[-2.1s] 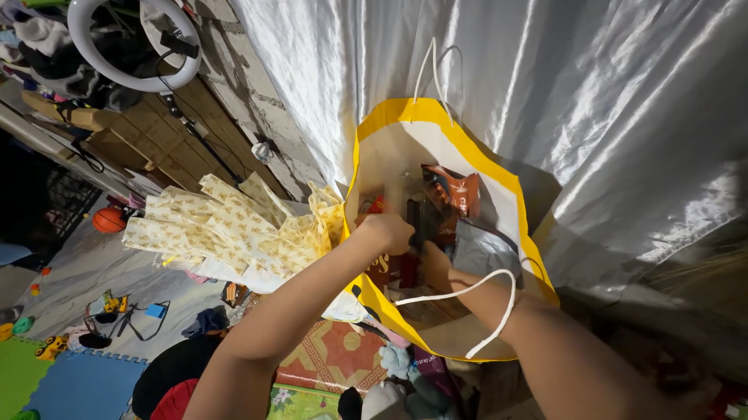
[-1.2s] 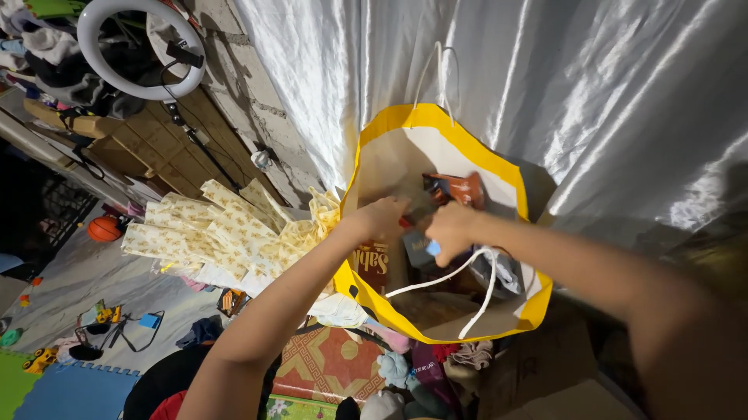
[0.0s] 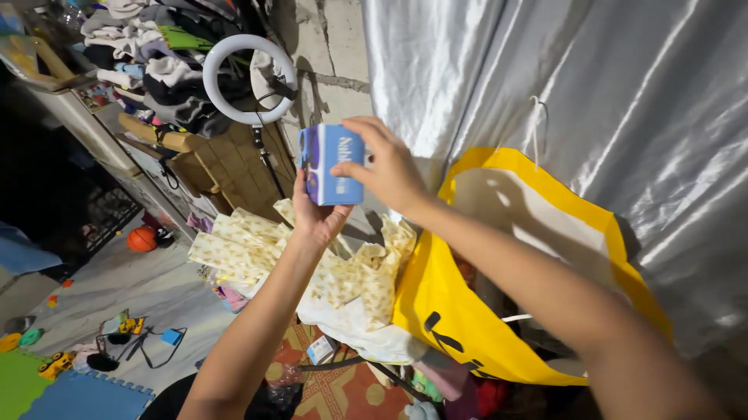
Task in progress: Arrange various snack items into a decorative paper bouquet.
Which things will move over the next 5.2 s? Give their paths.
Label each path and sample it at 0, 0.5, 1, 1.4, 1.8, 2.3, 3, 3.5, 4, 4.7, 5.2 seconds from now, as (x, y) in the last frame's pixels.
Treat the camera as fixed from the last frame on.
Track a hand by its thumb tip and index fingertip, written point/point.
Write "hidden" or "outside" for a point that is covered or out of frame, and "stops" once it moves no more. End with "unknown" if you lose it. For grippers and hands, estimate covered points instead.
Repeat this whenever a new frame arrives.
blue and purple cookie box: (333, 165) (248, 171) (257, 169) (274, 161) (289, 158) (291, 164) (335, 156) (341, 171) (375, 154) (419, 145) (409, 159)
bunch of yellow snack packets: hidden hidden hidden hidden hidden hidden (346, 156) (340, 172) (368, 163) (427, 145) (424, 149)
left hand: (298, 167)/(332, 159) (257, 180)/(284, 165) (244, 175)/(253, 173) (265, 172)/(282, 160) (277, 173)/(296, 160) (283, 188)/(303, 167) (310, 178)/(333, 171) (322, 187)/(339, 173) (343, 171)/(367, 151) (351, 137)/(400, 128) (359, 151)/(397, 139)
right hand: (335, 172)/(346, 124) (292, 143)/(292, 139) (317, 153)/(322, 151) (310, 169)/(323, 159) (317, 170)/(324, 174) (316, 180)/(314, 164) (359, 158)/(360, 125) (365, 162)/(366, 171) (403, 157)/(405, 149) (434, 134)/(434, 128) (430, 149)/(431, 133)

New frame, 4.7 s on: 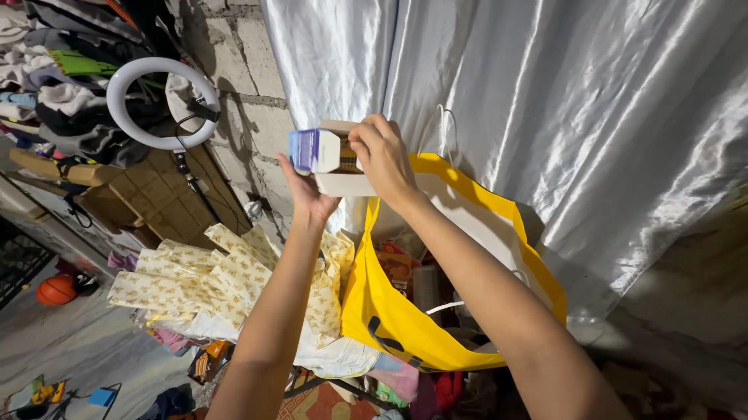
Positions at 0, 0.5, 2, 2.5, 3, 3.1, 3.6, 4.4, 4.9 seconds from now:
blue and purple cookie box: (327, 157) (324, 171) (190, 193) (121, 331) outside stops
clear plastic tray: (348, 155) (348, 161) (254, 169) (148, 211) (149, 230) (156, 228) (205, 220) (267, 223) (282, 223)
bunch of yellow snack packets: (348, 155) (348, 159) (253, 165) (147, 208) (148, 227) (155, 225) (204, 218) (262, 216) (276, 217)
left hand: (277, 154)/(326, 141) (289, 168)/(326, 152) (154, 194)/(187, 168) (118, 278)/(156, 288) (125, 243)/(166, 239) (119, 232)/(182, 220) (148, 219)/(223, 200) (215, 203)/(280, 202) (234, 196)/(295, 201)
right hand: (354, 145)/(353, 139) (354, 159)/(352, 143) (277, 220)/(285, 189) (189, 255)/(192, 226) (178, 267)/(189, 228) (180, 266)/(193, 227) (214, 229)/(208, 219) (281, 207)/(282, 204) (289, 209)/(277, 192)

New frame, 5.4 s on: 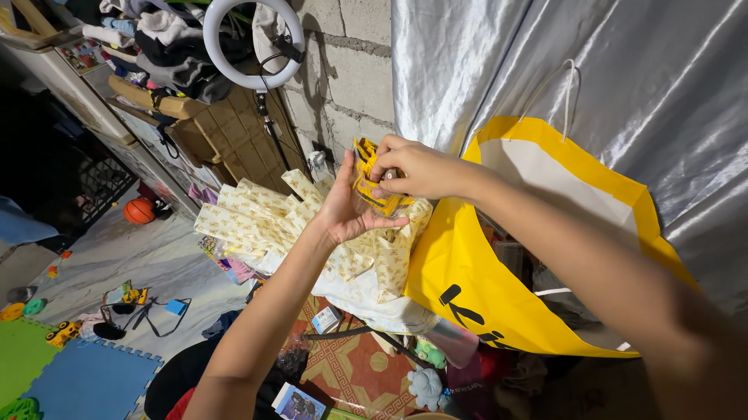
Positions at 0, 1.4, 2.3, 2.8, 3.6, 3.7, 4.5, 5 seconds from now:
clear plastic tray: (381, 184) (389, 182) (406, 191) (446, 167) hidden hidden hidden hidden
bunch of yellow snack packets: (376, 177) (385, 169) (404, 174) (505, 146) (523, 126) (483, 141) (360, 203) (357, 214)
left hand: (344, 149)/(394, 162) (356, 152)/(396, 155) (384, 144)/(416, 158) (446, 112)/(464, 131) (468, 110)/(486, 108) (440, 114)/(476, 109) (345, 184)/(361, 183) (350, 198)/(360, 198)
right hand: (378, 192)/(375, 180) (387, 205)/(386, 142) (393, 204)/(396, 132) (509, 150)/(513, 117) (525, 130)/(536, 88) (481, 142)/(487, 99) (350, 196)/(355, 175) (424, 196)/(429, 192)

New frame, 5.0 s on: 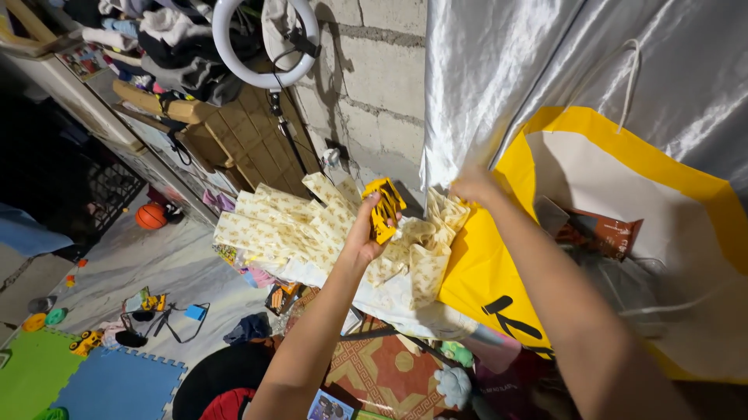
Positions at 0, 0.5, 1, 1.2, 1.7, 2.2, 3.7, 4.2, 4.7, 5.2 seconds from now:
bunch of yellow snack packets: (383, 210) (378, 207) (408, 212) (417, 220) (425, 218) (426, 220) (415, 221) (419, 227) (415, 218) (392, 239)
yellow snack packet: hidden (468, 217) (460, 218) (462, 228) (465, 229) (462, 230) hidden (453, 208) (446, 225) (438, 244)
left hand: (376, 193)/(385, 193) (387, 202)/(373, 194) (401, 224)/(413, 195) (407, 234)/(421, 203) (411, 231)/(428, 204) (416, 236)/(444, 202) (405, 230)/(427, 219) (406, 229)/(436, 225) (400, 223)/(423, 223) (386, 255)/(418, 228)
right hand: (451, 186)/(456, 182) (462, 204)/(467, 196) (447, 198)/(449, 202) (447, 214)/(450, 215) (456, 217)/(462, 210) (445, 220)/(454, 214) (453, 224)/(455, 219) (451, 217)/(455, 208) (456, 228)/(458, 213) (435, 255)/(431, 247)

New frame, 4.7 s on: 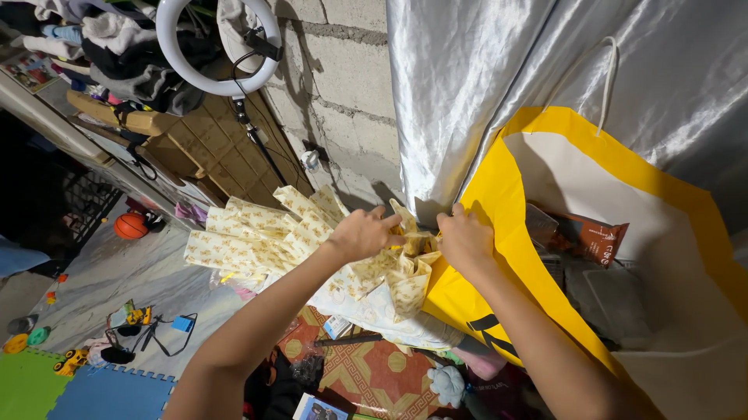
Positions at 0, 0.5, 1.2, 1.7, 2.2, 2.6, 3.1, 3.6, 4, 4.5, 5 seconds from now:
bunch of yellow snack packets: (397, 237) (371, 266) (376, 324) (340, 287) (229, 302) (274, 295) (221, 277) (234, 278) (252, 274) (237, 271) (231, 268)
yellow snack packet: (431, 243) (423, 267) (405, 248) (389, 232) (300, 214) (333, 240) (242, 219) (267, 219) (286, 218) (259, 220) (212, 226)
left hand: (381, 244)/(407, 241) (365, 284)/(399, 252) (366, 343)/(404, 319) (345, 311)/(343, 253) (238, 315)/(221, 300) (275, 308)/(268, 275) (218, 272)/(202, 268) (239, 289)/(224, 273) (255, 286)/(248, 267) (240, 287)/(228, 263) (234, 282)/(224, 259)
right hand: (443, 245)/(444, 228) (420, 279)/(416, 269) (449, 305)/(439, 307) (340, 219)/(356, 213) (282, 199)/(285, 211) (309, 252)/(302, 239) (218, 222)/(217, 203) (244, 234)/(242, 229) (279, 227)/(275, 223) (234, 218)/(237, 210) (190, 228)/(188, 213)

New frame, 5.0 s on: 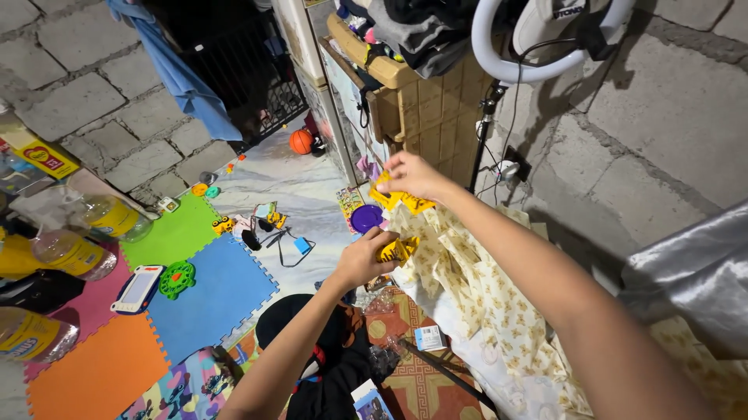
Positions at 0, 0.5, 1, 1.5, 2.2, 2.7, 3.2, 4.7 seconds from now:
bunch of yellow snack packets: (399, 250) (395, 251) (392, 249) (371, 249) (376, 239) (380, 234) (414, 247) (395, 238)
yellow snack packet: (401, 197) (425, 210) (412, 208) (426, 211) hidden hidden (447, 213) hidden
left hand: (395, 266)/(396, 236) (392, 268)/(396, 239) (385, 268)/(392, 239) (371, 264)/(370, 238) (380, 249)/(371, 231) (381, 247)/(376, 208) (411, 264)/(413, 232) (397, 252)/(388, 224)
right hand: (382, 189)/(385, 171) (405, 215)/(407, 205) (387, 219)/(405, 216) (398, 204)/(393, 199) (440, 204)/(434, 204) (433, 209)/(431, 210) (414, 195)/(426, 195) (442, 218)/(428, 204)

